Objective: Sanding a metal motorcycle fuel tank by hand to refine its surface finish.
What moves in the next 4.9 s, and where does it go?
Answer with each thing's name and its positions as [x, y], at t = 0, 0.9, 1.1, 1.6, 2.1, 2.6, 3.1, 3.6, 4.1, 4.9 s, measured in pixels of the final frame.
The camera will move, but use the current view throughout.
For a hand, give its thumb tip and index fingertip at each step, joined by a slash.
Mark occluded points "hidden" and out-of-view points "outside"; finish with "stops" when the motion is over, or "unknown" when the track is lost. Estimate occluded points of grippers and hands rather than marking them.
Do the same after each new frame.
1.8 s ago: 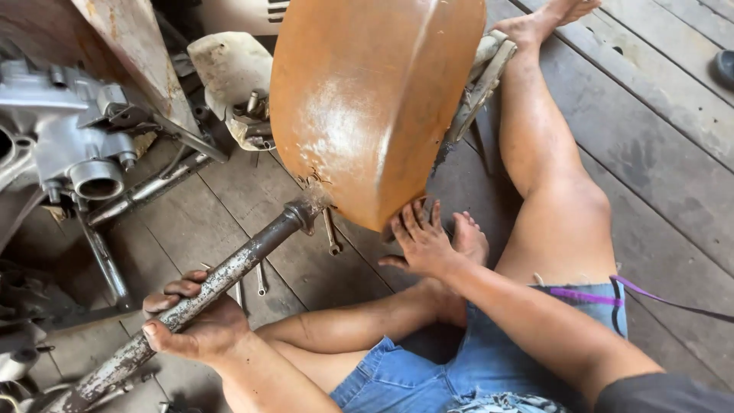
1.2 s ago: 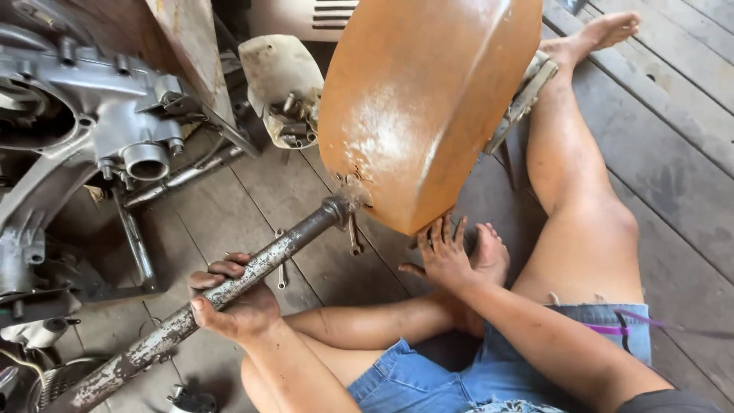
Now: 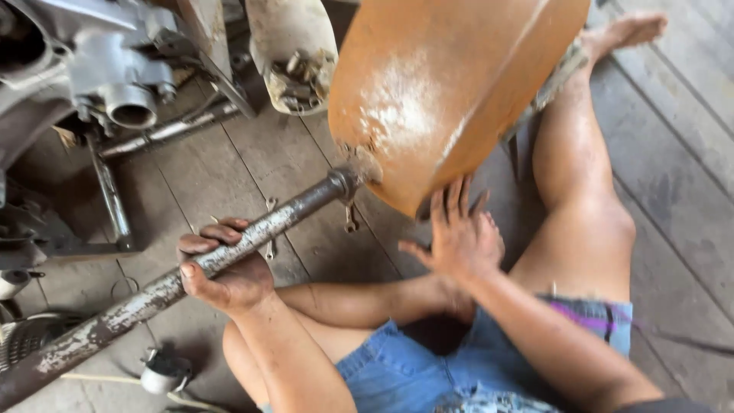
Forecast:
dark sandpaper piece: [434, 203] [434, 209] [462, 149] [438, 207] [459, 183] [488, 146] [489, 162] [487, 155] [497, 131] [495, 143]
right hand: [403, 241]/[437, 188] [400, 249]/[436, 194] [409, 203]/[462, 131] [403, 242]/[449, 186] [420, 227]/[470, 160] [439, 202]/[502, 135] [442, 200]/[506, 142] [451, 195]/[508, 133] [460, 175]/[509, 104] [442, 205]/[501, 121]

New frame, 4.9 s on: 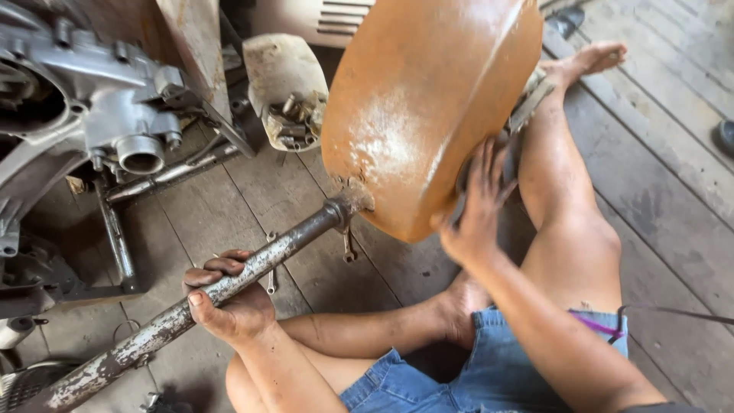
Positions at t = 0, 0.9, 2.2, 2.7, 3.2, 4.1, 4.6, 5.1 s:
orange metal tank-like fender with steel tube: [421, 118] [419, 120] [418, 118] [418, 121] [411, 114] [393, 124] [388, 163] [398, 145]
dark sandpaper piece: [474, 168] [500, 118] [523, 55] [490, 63] [422, 168] [411, 24] [378, 88] [376, 74]
right hand: [430, 226]/[477, 148] [459, 183]/[504, 100] [490, 122]/[521, 57] [438, 154]/[474, 72] [411, 230]/[395, 145] [402, 107]/[387, 40] [377, 186]/[348, 97] [357, 160]/[340, 77]

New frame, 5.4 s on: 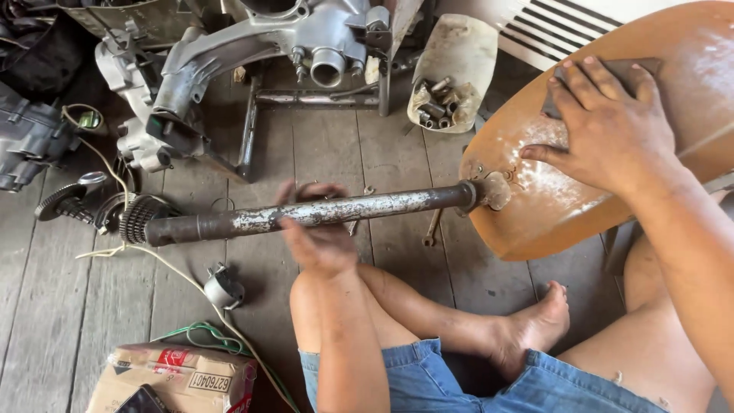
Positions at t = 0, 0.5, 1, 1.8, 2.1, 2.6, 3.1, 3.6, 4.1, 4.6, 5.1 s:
orange metal tank-like fender with steel tube: [596, 155] [610, 153] [606, 154] [622, 134] [631, 136] [628, 121] [631, 129] [634, 127] [628, 135] [641, 133] [637, 139]
dark sandpaper piece: [599, 85] [601, 84] [605, 85] [537, 149] [600, 104] [587, 157] [530, 134] [548, 145] [534, 114] [559, 96] [600, 86]
left hand: [287, 220]/[292, 185] [210, 250]/[207, 210] [212, 253]/[228, 210] [361, 204]/[361, 204] [370, 199]/[370, 199] [378, 199]/[377, 201] [370, 199]/[373, 204] [372, 203]/[377, 209] [366, 202]/[372, 208] [374, 201]/[376, 204] [373, 207]/[376, 207]
right hand: [526, 151]/[558, 76] [527, 152]/[558, 80] [530, 155]/[561, 79] [495, 224]/[507, 153] [535, 184]/[564, 97] [540, 239]/[553, 150] [499, 221]/[502, 152] [512, 232]/[523, 161] [488, 213]/[503, 141] [487, 185]/[516, 126] [599, 97]/[611, 67]

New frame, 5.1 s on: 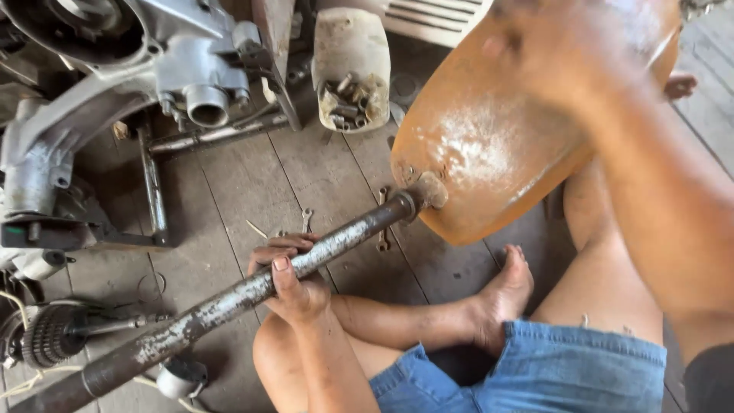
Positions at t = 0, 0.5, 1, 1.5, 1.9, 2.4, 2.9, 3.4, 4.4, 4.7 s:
orange metal tank-like fender with steel tube: [516, 124] [513, 127] [512, 125] [516, 122] [508, 122] [512, 120] [506, 115] [508, 115] [500, 126] [498, 136]
dark sandpaper piece: [474, 72] [513, 52] outside outside outside [608, 56] [596, 0] outside [526, 27] [500, 75]
right hand: [476, 84]/[479, 51] [493, 105]/[492, 72] [532, 48]/[529, 10] [584, 33]/outside [568, 68]/[600, 1] [551, 141]/[579, 78] [553, 66]/outside [555, 10]/outside [493, 91]/[516, 2] [487, 123]/[500, 44]

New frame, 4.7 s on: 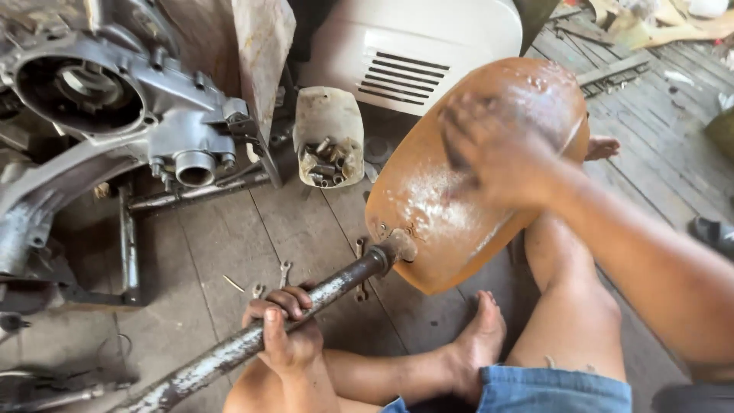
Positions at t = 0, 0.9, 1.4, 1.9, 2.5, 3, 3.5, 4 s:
dark sandpaper piece: [461, 132] [544, 107] [532, 105] [535, 76] [537, 98] [514, 100] [462, 131] [412, 161]
right hand: [454, 172]/[458, 107] [524, 139]/[544, 74] [515, 126]/[532, 74] [507, 99]/[527, 52] [497, 140]/[533, 74] [478, 145]/[507, 78] [451, 159]/[446, 120] [410, 176]/[417, 131]

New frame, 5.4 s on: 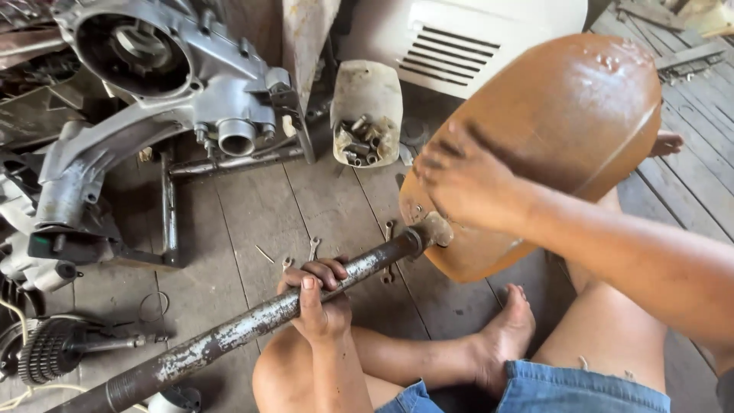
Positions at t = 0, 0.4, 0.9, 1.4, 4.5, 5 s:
dark sandpaper piece: [447, 151] [444, 159] [468, 149] [450, 155] [546, 228] [561, 235]
right hand: [455, 173]/[433, 166] [446, 197]/[430, 182] [468, 231]/[451, 173] [443, 209]/[428, 171] [480, 261]/[544, 220] [493, 269]/[555, 227]

